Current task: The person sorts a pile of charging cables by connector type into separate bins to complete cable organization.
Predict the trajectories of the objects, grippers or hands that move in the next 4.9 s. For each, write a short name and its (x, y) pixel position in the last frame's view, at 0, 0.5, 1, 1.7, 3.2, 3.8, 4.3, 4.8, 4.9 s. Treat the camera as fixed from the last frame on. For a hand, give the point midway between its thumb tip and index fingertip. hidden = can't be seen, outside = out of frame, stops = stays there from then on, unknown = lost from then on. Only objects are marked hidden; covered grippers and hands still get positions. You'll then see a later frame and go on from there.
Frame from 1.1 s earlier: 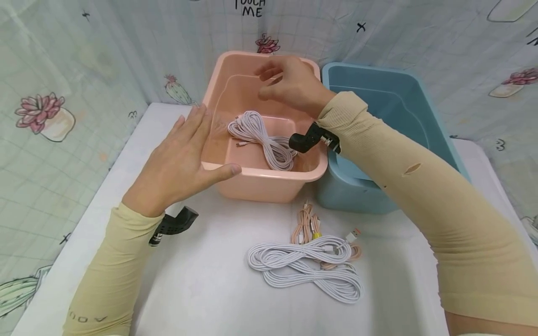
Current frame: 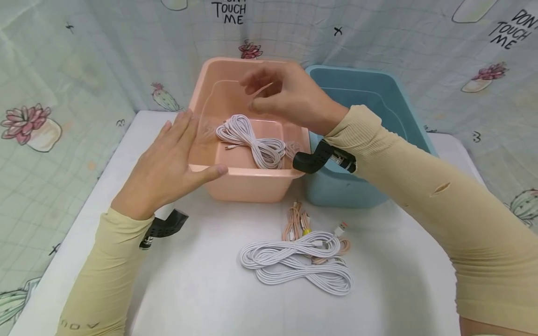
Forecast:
right hand: (244, 97) (253, 108) (256, 146) (270, 214) (275, 251) stops

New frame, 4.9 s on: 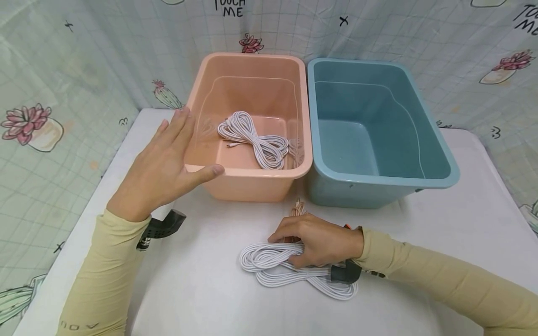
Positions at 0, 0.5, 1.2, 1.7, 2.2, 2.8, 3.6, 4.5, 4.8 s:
thick coiled white cable: (289, 251) (288, 250) (285, 243) (284, 240) (282, 236) (279, 225) (275, 201) (275, 149) (273, 133)
right hand: (278, 253) (278, 250) (275, 242) (275, 240) (277, 236) (278, 223) (278, 200) (284, 149) (278, 138)

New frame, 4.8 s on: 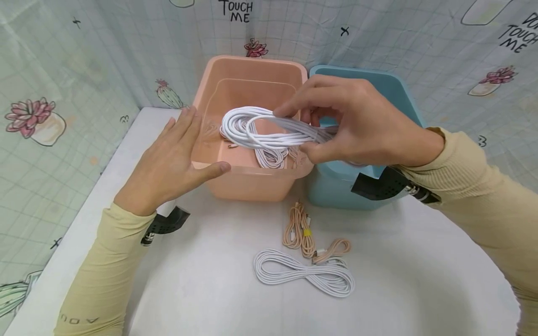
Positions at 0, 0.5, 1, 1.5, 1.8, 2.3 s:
thick coiled white cable: (288, 132) (282, 114) (273, 99) (263, 91) (253, 90) (248, 88)
right hand: (288, 137) (277, 118) (269, 100) (257, 90) (247, 89) (241, 85)

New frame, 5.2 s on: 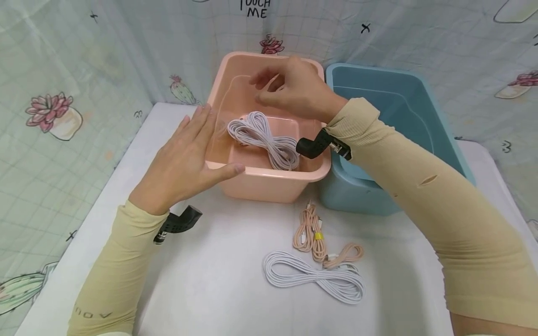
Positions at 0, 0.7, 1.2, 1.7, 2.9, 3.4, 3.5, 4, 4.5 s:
right hand: (252, 92) (263, 106) (274, 134) (282, 183) (296, 268) (301, 277) stops

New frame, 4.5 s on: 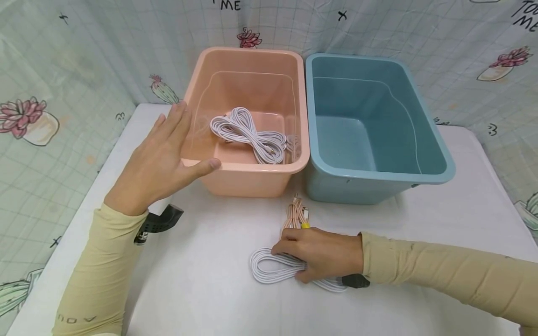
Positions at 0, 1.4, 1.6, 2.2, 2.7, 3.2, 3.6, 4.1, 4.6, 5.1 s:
figure-eight coiled white cable: (298, 267) (290, 264) (289, 264) (283, 260) (280, 250) (276, 244) (274, 241) (273, 235) (270, 219) (272, 188)
right hand: (283, 266) (273, 262) (273, 262) (269, 258) (264, 249) (262, 242) (260, 240) (260, 231) (259, 216) (265, 185)

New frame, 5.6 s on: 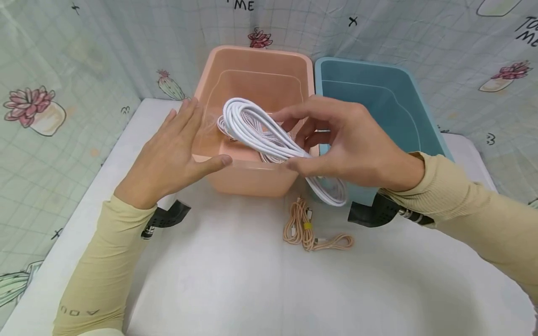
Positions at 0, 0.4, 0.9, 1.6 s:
figure-eight coiled white cable: (285, 151) (281, 121) (273, 92) (262, 77)
right hand: (281, 145) (274, 115) (265, 82) (255, 70)

